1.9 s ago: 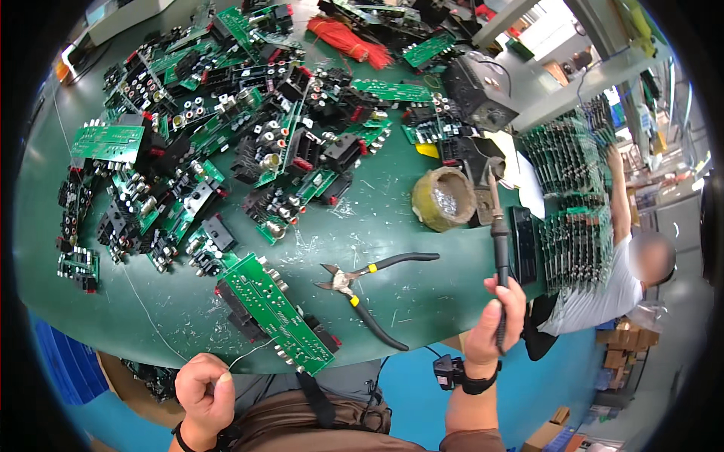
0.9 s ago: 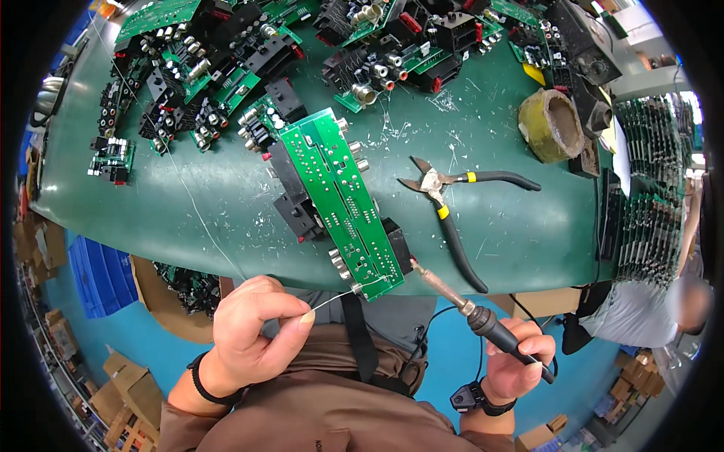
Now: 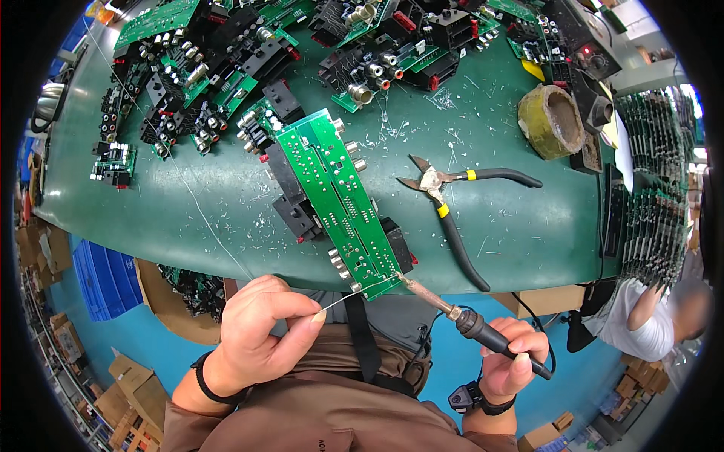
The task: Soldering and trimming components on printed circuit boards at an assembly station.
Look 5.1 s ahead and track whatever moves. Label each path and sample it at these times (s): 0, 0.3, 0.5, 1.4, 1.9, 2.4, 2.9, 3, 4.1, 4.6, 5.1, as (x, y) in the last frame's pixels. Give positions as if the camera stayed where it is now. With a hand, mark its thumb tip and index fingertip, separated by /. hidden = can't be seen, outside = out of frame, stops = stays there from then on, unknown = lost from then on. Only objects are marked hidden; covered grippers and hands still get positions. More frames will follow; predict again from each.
black-handled soldering iron: (472, 324) (470, 327) (464, 335) (582, 203) (474, 339) (469, 328) (473, 320) (472, 320) (482, 315) (458, 316) (450, 318)
left hand: (319, 312)/(312, 309) (321, 312)/(313, 309) (319, 311)/(311, 310) (304, 304)/(298, 302) (317, 309)/(312, 306) (318, 308)/(314, 304) (316, 308)/(312, 304) (318, 308)/(313, 303) (278, 301)/(272, 297) (285, 301)/(275, 298) (283, 304)/(273, 301)
right hand: (521, 361)/(511, 346) (519, 363)/(510, 348) (501, 383)/(498, 361) (564, 264)/(586, 236) (515, 394)/(509, 362) (519, 373)/(509, 348) (525, 353)/(512, 336) (524, 355)/(512, 338) (533, 361)/(518, 334) (510, 370)/(501, 337) (505, 371)/(495, 337)

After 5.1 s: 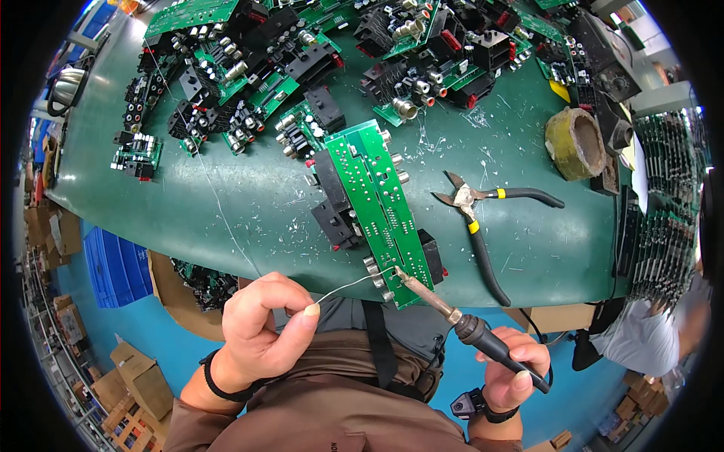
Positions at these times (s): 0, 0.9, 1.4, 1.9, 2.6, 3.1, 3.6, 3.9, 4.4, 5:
black-handled soldering iron: (472, 330) (475, 332) (468, 332) (468, 333) (476, 331) (474, 331) (478, 332) (475, 333) (474, 333) (609, 256)
left hand: (311, 309)/(302, 306) (313, 312)/(304, 310) (319, 314)/(310, 313) (326, 316)/(317, 316) (334, 313)/(326, 313) (337, 312)/(327, 311) (341, 314)/(330, 315) (343, 314)/(333, 314) (339, 312)/(329, 313) (326, 307)/(318, 309)
right hand: (521, 383)/(512, 350) (530, 380)/(515, 349) (526, 376)/(512, 351) (523, 377)/(511, 351) (529, 377)/(516, 349) (526, 375)/(515, 349) (528, 378)/(517, 351) (526, 377)/(515, 353) (524, 377)/(515, 353) (588, 344)/(606, 310)

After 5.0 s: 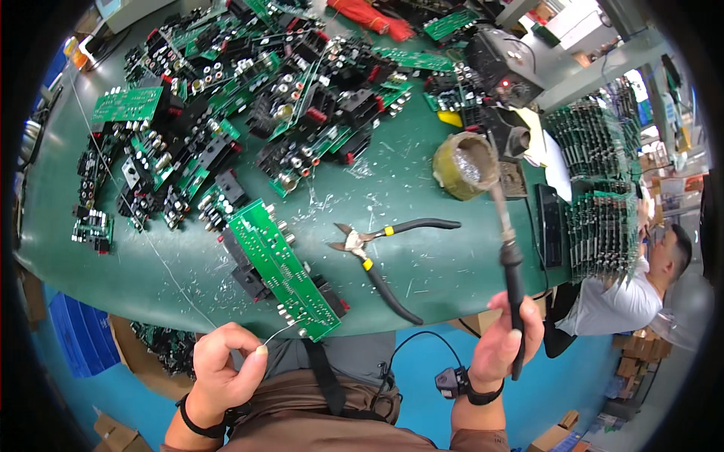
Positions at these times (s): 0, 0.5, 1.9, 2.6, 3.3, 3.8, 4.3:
black-handled soldering iron: (511, 258) (453, 279) (372, 320) (362, 322) stops
right hand: (511, 340)/(522, 305) (522, 351)/(500, 305) (453, 346)/(439, 330) (440, 350)/(430, 333) stops

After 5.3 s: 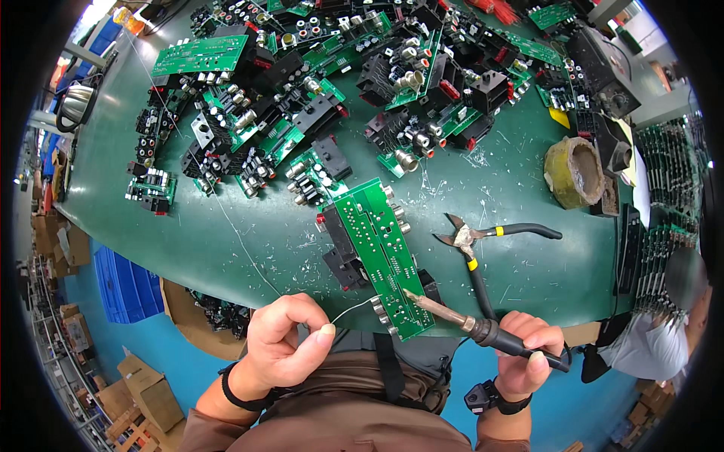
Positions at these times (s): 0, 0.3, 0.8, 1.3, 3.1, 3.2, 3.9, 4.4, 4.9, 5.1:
black-handled soldering iron: (486, 332) (522, 327) (650, 205) (639, 185) stops
thin silver solder wire: (240, 240) (241, 243) (223, 251) (201, 222) (189, 214) stops
green circuit board with jacks: (379, 259) (379, 259) (379, 259) (379, 259) (277, 346) (269, 346) (265, 375) stops
black and yellow cutting pliers: (478, 245) (478, 245) (478, 245) (478, 245) (537, 238) (567, 256) (386, 392) (381, 392) stops
left hand: (328, 329)/(319, 328) (322, 325)/(312, 324) (294, 338)/(284, 340) (285, 333)/(276, 326) (268, 441)/(237, 336) (263, 441)/(218, 336) (281, 438)/(241, 387) (282, 424)/(242, 374) (286, 424)/(235, 389) (288, 428)/(245, 388)
right hand: (530, 361)/(524, 344) (567, 363)/(559, 340) (668, 235)/(662, 220) (418, 337)/(481, 271) (526, 288)/(555, 239) (542, 301)/(552, 249) (395, 418)/(395, 400) (395, 417)/(391, 403) (389, 417)/(375, 401) (388, 415)/(376, 401)

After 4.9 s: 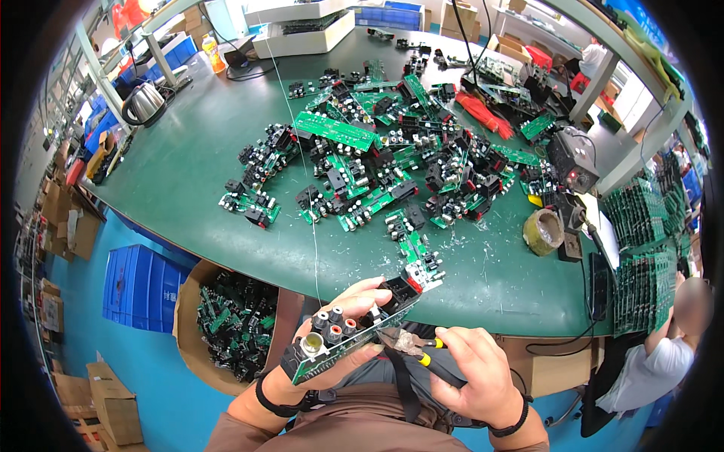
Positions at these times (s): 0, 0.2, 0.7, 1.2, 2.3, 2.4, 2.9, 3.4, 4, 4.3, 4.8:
green circuit board with jacks: (352, 332) (353, 332) (356, 334) (354, 333) (248, 281) (230, 286) hidden hidden hidden hidden hidden
black and yellow cutting pliers: (430, 350) (431, 351) (431, 351) (429, 352) (476, 323) (470, 318) (489, 282) (490, 291) (484, 288) (478, 301) (498, 334)
green circuit board with jacks: (250, 205) (250, 205) (250, 205) (250, 205) (250, 205) (250, 205) (250, 205) (258, 204) (233, 198) (364, 257) (408, 317)
left hand: (379, 354)/(372, 301) (382, 355)/(377, 302) (383, 353)/(380, 302) (384, 349)/(381, 296) (265, 310)/(259, 292) (242, 309)/(234, 295) (197, 309)/(179, 303) (276, 223)/(257, 201) (183, 214)/(203, 195) (274, 263)/(309, 241) (302, 298)/(357, 280)
right hand: (437, 373)/(440, 329) (436, 372)/(441, 329) (436, 374)/(441, 326) (433, 373)/(438, 330) (459, 350)/(475, 307) (457, 345)/(471, 302) (472, 309)/(487, 269) (468, 310)/(487, 274) (466, 308)/(482, 272) (455, 317)/(478, 275) (470, 360)/(492, 306)

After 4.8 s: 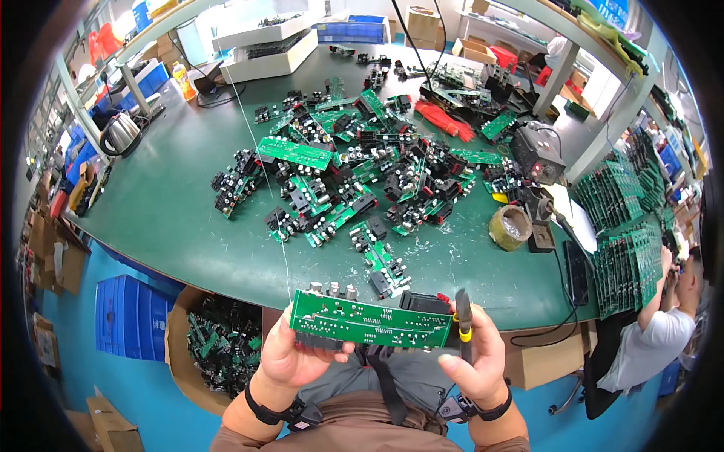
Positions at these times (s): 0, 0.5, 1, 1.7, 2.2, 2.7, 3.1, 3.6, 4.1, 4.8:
black and yellow cutting pliers: (465, 330) (424, 326) (408, 367) (407, 351) (401, 352) (393, 353) (396, 352) (391, 352) (403, 342) (401, 348)
green circuit board with jacks: (371, 321) (344, 318) (312, 319) (316, 331) (310, 330) (312, 328) (314, 328) (316, 326) (317, 322) (312, 320)
left hand: (272, 311)/(321, 291) (237, 311)/(319, 269) (244, 289)/(316, 266) (255, 321)/(322, 284) (259, 353)/(300, 278) (260, 348)/(304, 278) (277, 354)/(310, 279) (275, 351)/(304, 280) (254, 326)/(307, 273) (263, 331)/(329, 295)
right hand: (439, 358)/(455, 304) (405, 358)/(408, 322) (394, 385)/(397, 344) (424, 367)/(412, 327) (407, 367)/(406, 326) (392, 372)/(393, 329) (397, 371)/(394, 328) (389, 370)/(389, 329) (392, 365)/(399, 320) (410, 363)/(403, 324)

